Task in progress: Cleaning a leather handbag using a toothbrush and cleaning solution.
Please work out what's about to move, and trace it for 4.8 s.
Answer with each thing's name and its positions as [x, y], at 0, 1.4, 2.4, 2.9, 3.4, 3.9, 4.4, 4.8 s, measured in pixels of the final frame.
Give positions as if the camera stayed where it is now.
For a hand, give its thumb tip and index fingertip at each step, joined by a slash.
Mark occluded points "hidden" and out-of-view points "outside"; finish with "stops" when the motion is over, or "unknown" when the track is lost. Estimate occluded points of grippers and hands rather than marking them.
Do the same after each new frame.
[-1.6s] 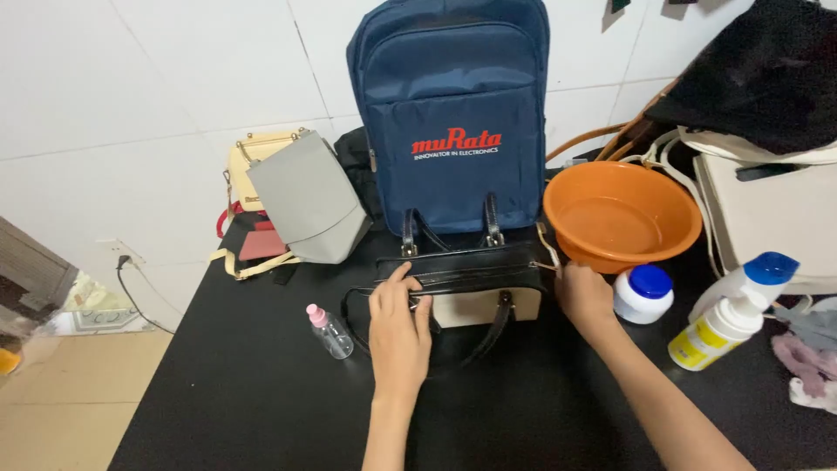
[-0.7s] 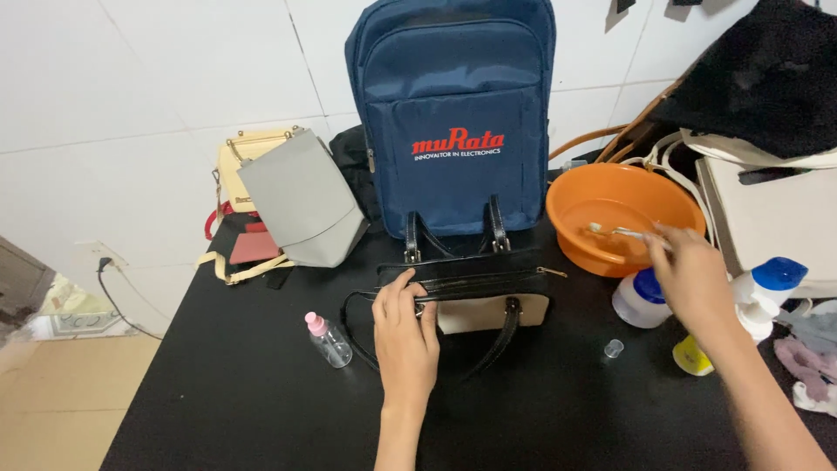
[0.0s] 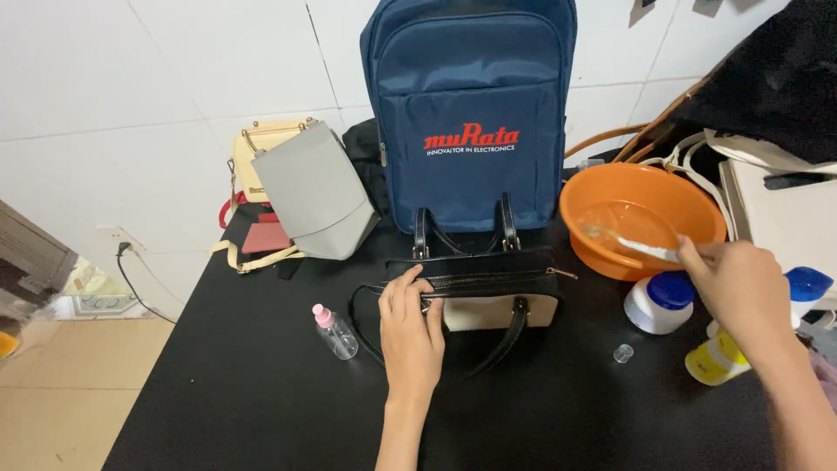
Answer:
black and cream leather handbag: [473, 292] [479, 306] [480, 306] [471, 307] [471, 299] [478, 304] [471, 304] [491, 299]
white toothbrush with yellowish head: [641, 247] [538, 314] [525, 313] [500, 311] [482, 299] [534, 341] [447, 266] [529, 293]
left hand: [435, 298]/[431, 290] [438, 325]/[432, 319] [417, 282]/[392, 250] [409, 279]/[377, 256] [412, 272]/[385, 247] [413, 270]/[387, 245] [423, 261]/[392, 235] [431, 248]/[402, 227]
right hand: [679, 242]/[691, 280] [574, 321]/[561, 311] [556, 333]/[547, 316] [523, 331]/[516, 315] [499, 314]/[491, 311] [559, 361]/[551, 351] [460, 275]/[462, 296] [544, 285]/[541, 291]

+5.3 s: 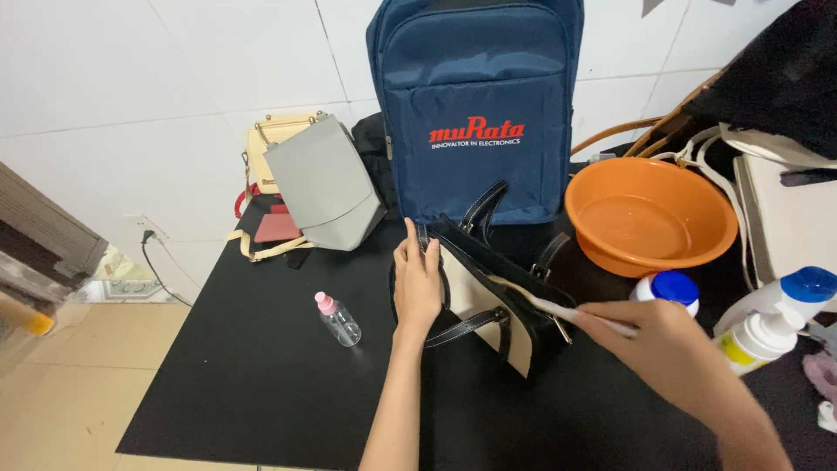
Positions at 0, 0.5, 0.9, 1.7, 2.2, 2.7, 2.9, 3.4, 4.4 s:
white toothbrush with yellowish head: [557, 310] [497, 276] [498, 258] [477, 245] [481, 239] [501, 268] [491, 255] [484, 256] [531, 287]
left hand: [431, 241]/[406, 220] [451, 240]/[408, 224] [441, 256]/[407, 229] [440, 250]/[388, 225] stops
right hand: [584, 326]/[577, 320] [508, 293]/[508, 281] [519, 268]/[518, 261] [500, 258]/[494, 251] [501, 253]/[503, 254] [521, 281]/[518, 279] [515, 272]/[512, 268] [508, 266]/[503, 269] [560, 307]/[555, 291]

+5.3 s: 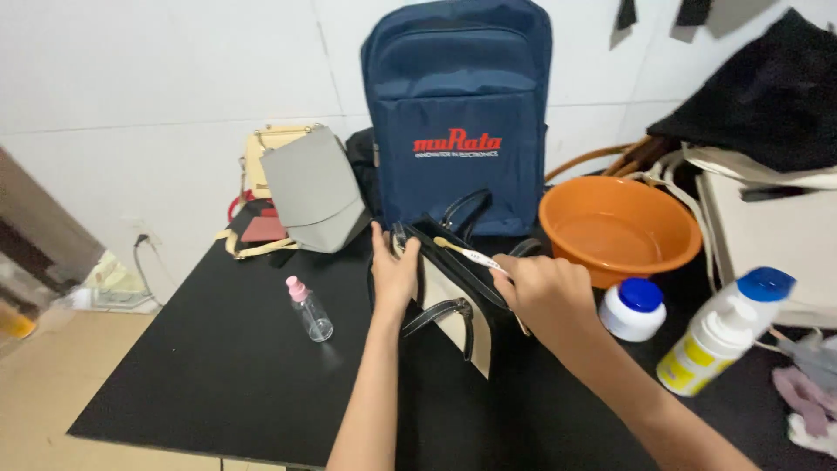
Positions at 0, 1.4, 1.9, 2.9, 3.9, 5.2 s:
white toothbrush with yellowish head: [476, 258] [479, 247] [557, 301] [563, 327] [507, 331] [556, 361]
left hand: [412, 240]/[374, 224] [418, 239]/[373, 226] [415, 239]/[374, 228] [411, 241]/[372, 231] [393, 251]/[372, 237] [401, 247]/[379, 234]
right hand: [497, 269]/[502, 265] [500, 262]/[496, 254] [598, 325]/[586, 307] [594, 362]/[595, 336] [528, 353]/[520, 340] [586, 392]/[586, 370]

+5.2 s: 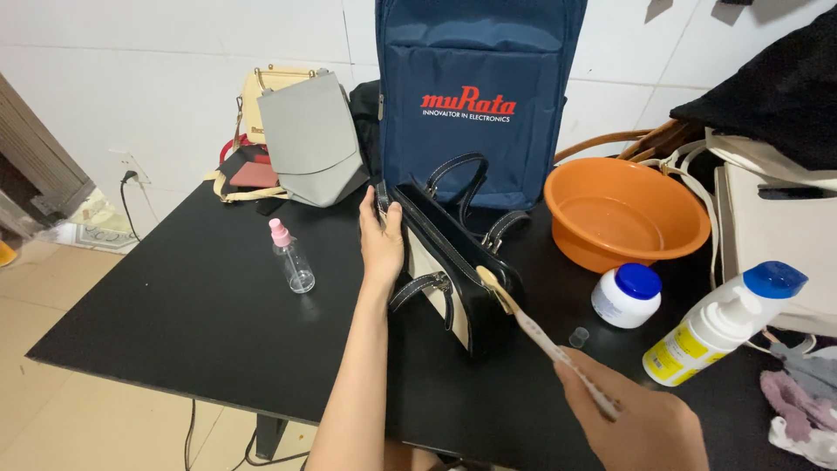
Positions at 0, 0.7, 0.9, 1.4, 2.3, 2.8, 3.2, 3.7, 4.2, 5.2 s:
white toothbrush with yellowish head: [541, 340] [567, 336] [571, 327] [511, 263] [444, 231] [558, 310] [559, 294] [487, 227] [445, 192] [558, 390]
right hand: [569, 375]/[572, 353] [601, 374]/[604, 351] [602, 372]/[607, 338] [542, 289]/[540, 271] [464, 241]/[455, 242] [592, 337]/[589, 321] [601, 341]/[604, 304] [511, 245]/[511, 230] [467, 204]/[467, 195] [593, 433]/[596, 415]

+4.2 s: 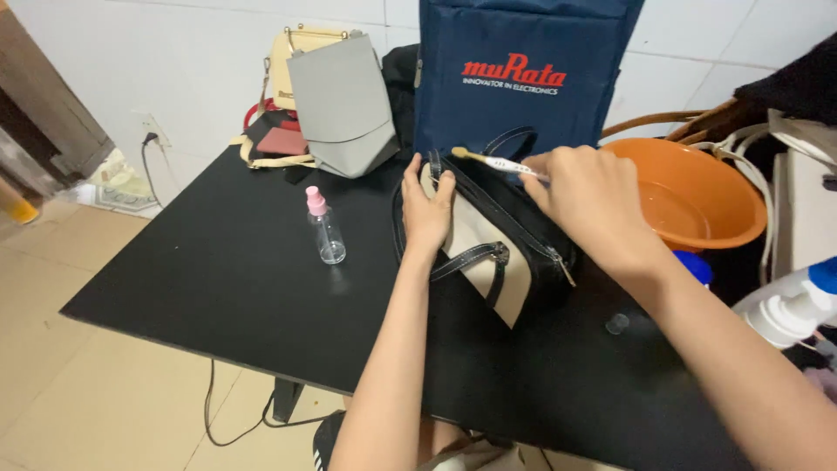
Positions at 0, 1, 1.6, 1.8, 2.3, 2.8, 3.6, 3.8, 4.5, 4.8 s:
black and cream leather handbag: [497, 241] [497, 243] [498, 244] [504, 233] [497, 236] [472, 225] [487, 229] [500, 230] [501, 161] [529, 149]
white toothbrush with yellowish head: [502, 165] [607, 377] [598, 317] [601, 277] [568, 243] [568, 222] [593, 232] [582, 243] [578, 248] [565, 248]
left hand: [449, 174]/[416, 155] [444, 181]/[419, 163] [449, 223]/[396, 202] [466, 239]/[395, 219] [422, 284]/[401, 249] [403, 268]/[384, 242] [497, 290]/[447, 272] [500, 294]/[462, 270] [468, 195]/[462, 180] [496, 174]/[492, 158]
right hand: [528, 179]/[525, 169] [644, 422]/[647, 404] [611, 349]/[604, 336] [605, 281]/[603, 274] [568, 264]/[556, 245] [575, 259]/[569, 234] [598, 266]/[600, 242] [585, 276]/[591, 251] [580, 296]/[592, 265] [567, 291]/[578, 260]

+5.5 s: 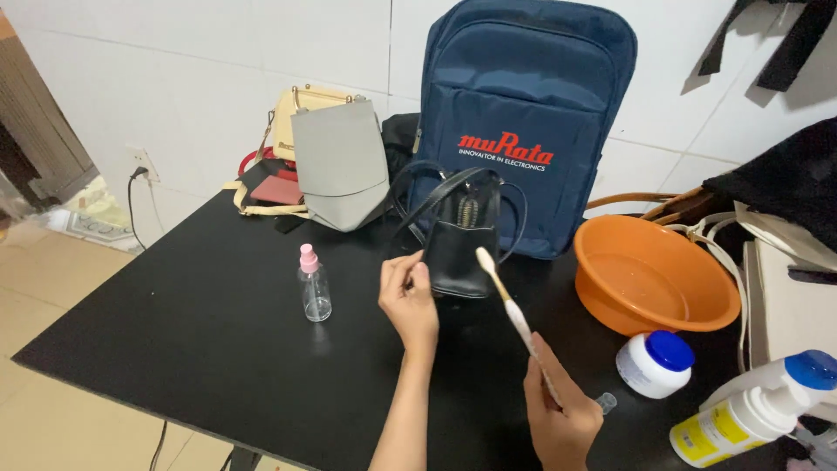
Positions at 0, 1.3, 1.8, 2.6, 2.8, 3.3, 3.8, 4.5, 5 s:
black and cream leather handbag: [462, 235] [473, 244] [472, 245] [473, 248] [478, 249] stops
white toothbrush with yellowish head: [518, 322] [668, 292] [667, 284] [664, 329] [667, 301] [533, 303] [507, 335] [515, 318] [512, 320]
left hand: [418, 265]/[424, 254] [430, 273]/[437, 262] [430, 275]/[436, 264] [429, 276]/[436, 265] [430, 277]/[436, 264] [430, 278]/[438, 264] stops
right hand: [532, 364]/[537, 340] [685, 317]/[680, 301] [679, 288]/[679, 290] [675, 335]/[682, 339] [690, 335]/[686, 312] [563, 350]/[558, 308] [534, 379]/[526, 339] [542, 360]/[540, 325] [537, 365]/[534, 329]

